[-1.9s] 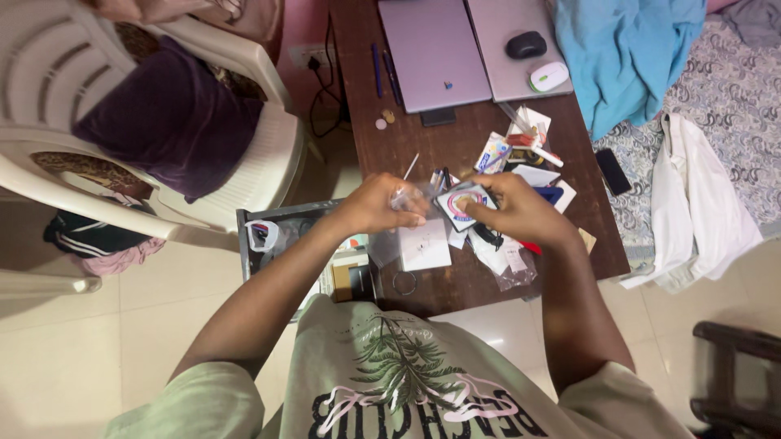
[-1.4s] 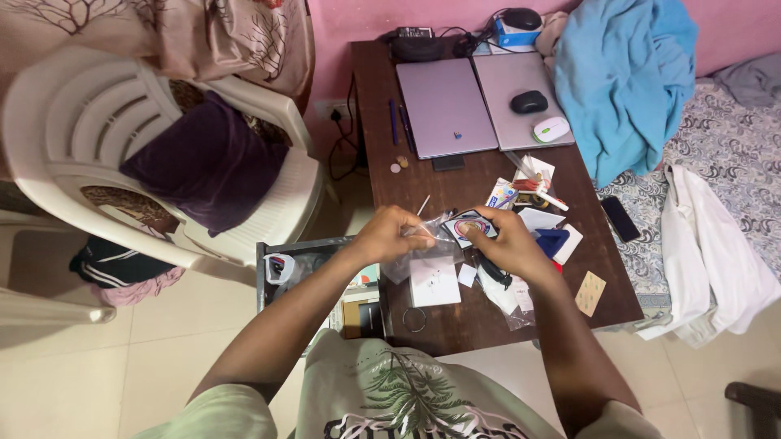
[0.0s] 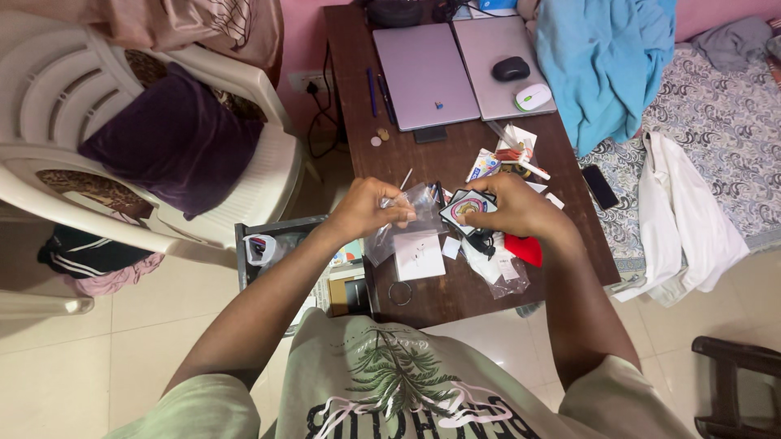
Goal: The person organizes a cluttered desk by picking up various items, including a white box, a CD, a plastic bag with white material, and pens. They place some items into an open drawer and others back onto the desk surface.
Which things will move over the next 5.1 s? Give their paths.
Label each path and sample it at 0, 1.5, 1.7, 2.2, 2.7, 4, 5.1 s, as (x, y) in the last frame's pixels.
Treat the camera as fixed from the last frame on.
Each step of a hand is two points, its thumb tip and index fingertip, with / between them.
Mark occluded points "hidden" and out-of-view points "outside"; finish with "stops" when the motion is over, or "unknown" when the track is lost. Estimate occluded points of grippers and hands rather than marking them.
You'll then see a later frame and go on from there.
black-edged square card with round emblem: (467, 211) (455, 216) (449, 222) (405, 241) (324, 271) (270, 297) (339, 309)
small clear plastic bag: (403, 223) (406, 240) (401, 241) (379, 272) (299, 301) (256, 303) (336, 302)
left hand: (414, 215)/(410, 215) (419, 233)/(425, 223) (419, 237)/(421, 228) (385, 261)/(379, 253) (296, 299)/(299, 283) (231, 288)/(273, 280) (339, 305)/(339, 306)
right hand: (464, 221)/(459, 206) (445, 226)/(444, 208) (447, 230)/(445, 216) (405, 244)/(393, 229) (317, 268)/(316, 265) (267, 322)/(262, 300) (403, 326)/(415, 315)

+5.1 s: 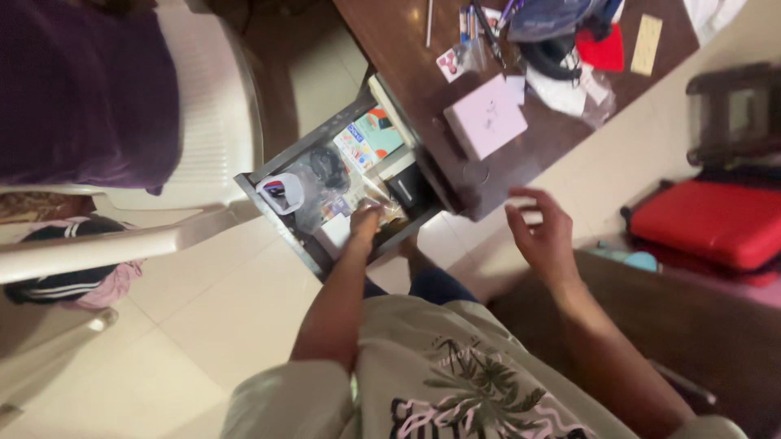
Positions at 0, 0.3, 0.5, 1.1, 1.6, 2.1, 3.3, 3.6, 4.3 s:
black-edged square card with round emblem: (383, 210) (399, 170) hidden hidden hidden hidden hidden hidden hidden
small clear plastic bag: (376, 205) (389, 178) (389, 178) hidden hidden hidden hidden hidden hidden
white earbuds box lid: (486, 118) (482, 117) (482, 114) (368, 170) (388, 196) (377, 189) (379, 198) (399, 207) (491, 161)
left hand: (381, 206)/(381, 207) (389, 200)/(390, 196) (401, 201)/(396, 195) (377, 200)/(346, 162) (366, 244)/(367, 232) (356, 237)/(359, 229) (358, 281)/(317, 202) (361, 296)/(354, 208) (467, 140)/(508, 137)
right hand: (509, 209)/(514, 192) (461, 149)/(516, 85) (467, 147)/(512, 82) (372, 238)/(416, 152) (398, 203)/(380, 216) (393, 191)/(378, 200) (404, 247)/(417, 179) (406, 285)/(438, 177) (523, 214)/(540, 120)

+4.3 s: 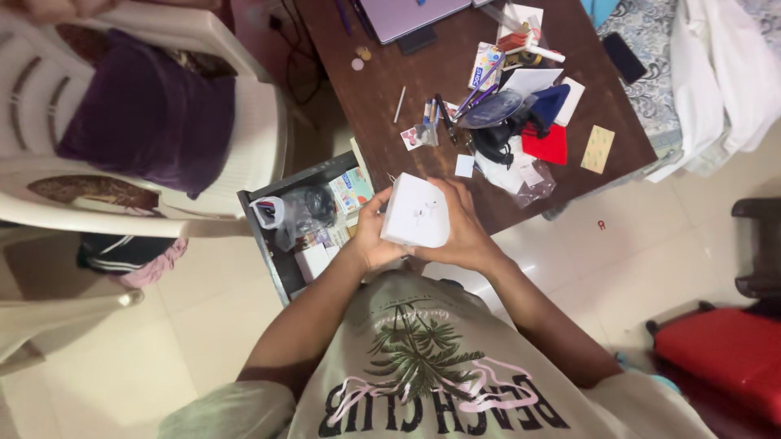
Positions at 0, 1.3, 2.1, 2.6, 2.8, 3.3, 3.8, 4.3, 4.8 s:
white earbuds box lid: (416, 212) (421, 192) (416, 183) (426, 152) (427, 159) (428, 169) (468, 152) (462, 181) (469, 184)
small translucent plastic wrapper: hidden hidden hidden hidden hidden hidden (421, 158) (401, 162) (414, 166)
left hand: (390, 189)/(427, 194) (394, 178)/(416, 173) (387, 167)/(420, 170) (401, 155)/(403, 123) (410, 170)/(406, 126) (407, 176)/(406, 139) (385, 168)/(391, 138) (368, 150)/(405, 143) (395, 164)/(411, 155)
right hand: (415, 253)/(433, 180) (425, 229)/(436, 158) (422, 220)/(428, 152) (426, 179)/(444, 113) (422, 179)/(434, 106) (427, 185)/(432, 123) (467, 162)/(477, 110) (443, 213)/(470, 158) (416, 186)/(409, 153)

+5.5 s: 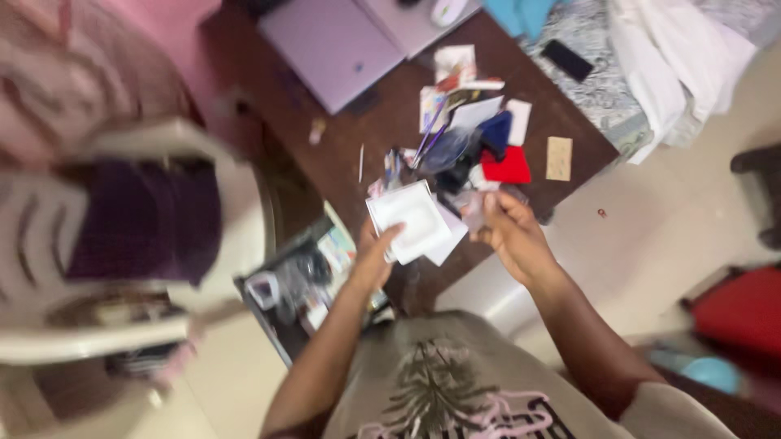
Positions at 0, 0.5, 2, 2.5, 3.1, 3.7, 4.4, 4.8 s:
white earbuds box base with tray: (409, 222) (586, 233) (724, 336) (659, 343) (671, 353) (711, 376) outside outside
small translucent plastic wrapper: (477, 211) (668, 261) outside (709, 380) (670, 381) hidden hidden hidden
left hand: (403, 219)/(393, 195) (582, 231)/(580, 185) (744, 351)/(735, 343) (679, 359)/(670, 357) (690, 366)/(681, 360) (734, 387)/(725, 390) outside outside
right hand: (489, 197)/(474, 193) (670, 268)/(670, 253) outside (714, 381)/(711, 381) (674, 379)/(670, 380) (669, 382)/(672, 383) outside outside

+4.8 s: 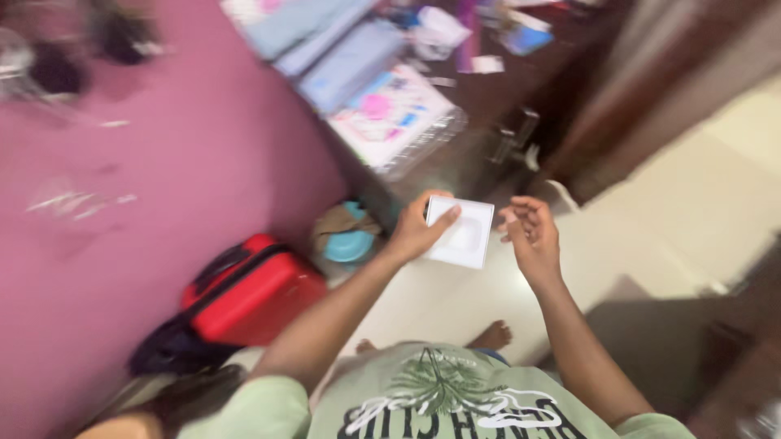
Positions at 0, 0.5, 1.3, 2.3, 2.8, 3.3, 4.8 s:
white earbuds box base with tray: (458, 230) (752, 226) outside outside outside outside outside
left hand: (456, 212)/(447, 200) (774, 202)/(754, 197) outside outside outside outside outside
right hand: (509, 216)/(515, 200) outside outside outside outside outside outside

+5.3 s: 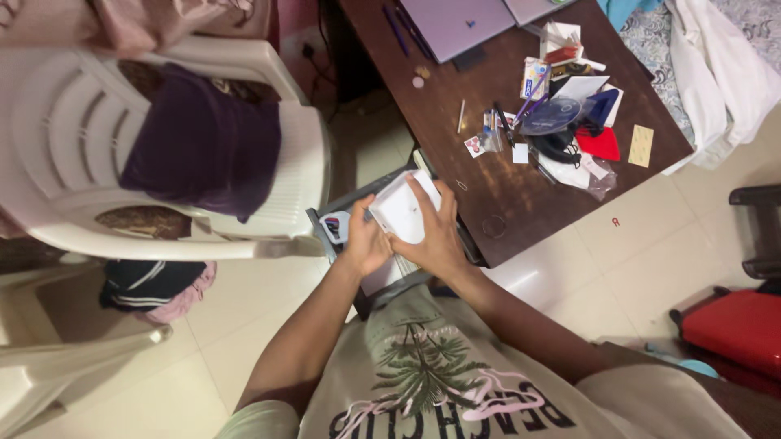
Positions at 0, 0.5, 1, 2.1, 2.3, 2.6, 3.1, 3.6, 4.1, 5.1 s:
white earbuds box lid: (405, 207) (404, 229) (419, 221) (440, 224) (442, 228) (446, 237) hidden hidden hidden hidden
white square paper booklet: (563, 38) (563, 38) (563, 38) (563, 38) (563, 38) (563, 38) (563, 38) (563, 36) (534, 53) (598, 15)
left hand: (369, 195)/(409, 194) (400, 235)/(399, 223) (415, 230)/(408, 226) (450, 226)/(434, 229) (451, 228)/(433, 234) (430, 239)/(427, 236) (440, 249)/(432, 241) (430, 230)/(420, 226) (521, 80)/(516, 60) (540, 62)/(520, 43)
right hand: (393, 238)/(413, 175) (398, 263)/(411, 204) (463, 286)/(455, 274) (485, 283)/(479, 273) (481, 283)/(474, 272) (483, 263)/(478, 250) (563, 186)/(558, 174) (573, 40)/(579, 28) (522, 69)/(548, 37) (624, 8)/(624, 6)

